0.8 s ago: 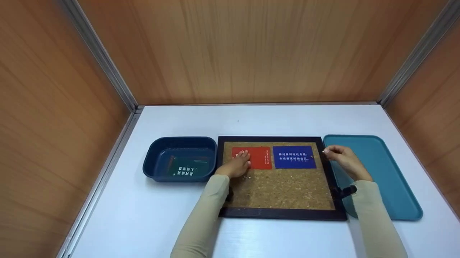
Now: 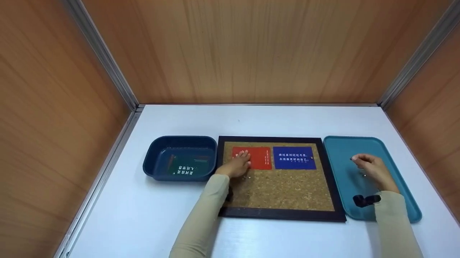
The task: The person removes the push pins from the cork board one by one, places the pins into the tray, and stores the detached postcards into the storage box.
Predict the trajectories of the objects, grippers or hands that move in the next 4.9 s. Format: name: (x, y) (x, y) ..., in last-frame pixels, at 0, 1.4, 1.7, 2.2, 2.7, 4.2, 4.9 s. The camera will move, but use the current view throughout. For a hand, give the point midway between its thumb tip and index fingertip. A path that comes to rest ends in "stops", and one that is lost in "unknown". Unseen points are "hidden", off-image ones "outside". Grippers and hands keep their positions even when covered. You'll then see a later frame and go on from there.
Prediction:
small metal push pin: (351, 158) (367, 174) (367, 175) (366, 175) (366, 175) hidden (368, 176)
right hand: (348, 159) (366, 174) (365, 174) (364, 175) (366, 176) (343, 146) (317, 142)

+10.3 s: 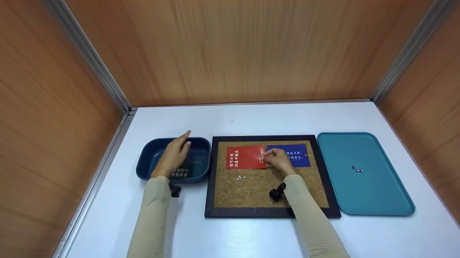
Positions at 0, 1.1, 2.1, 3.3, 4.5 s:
red postcard with two lines of white text: hidden (246, 157) (246, 157) (246, 157) (236, 147)

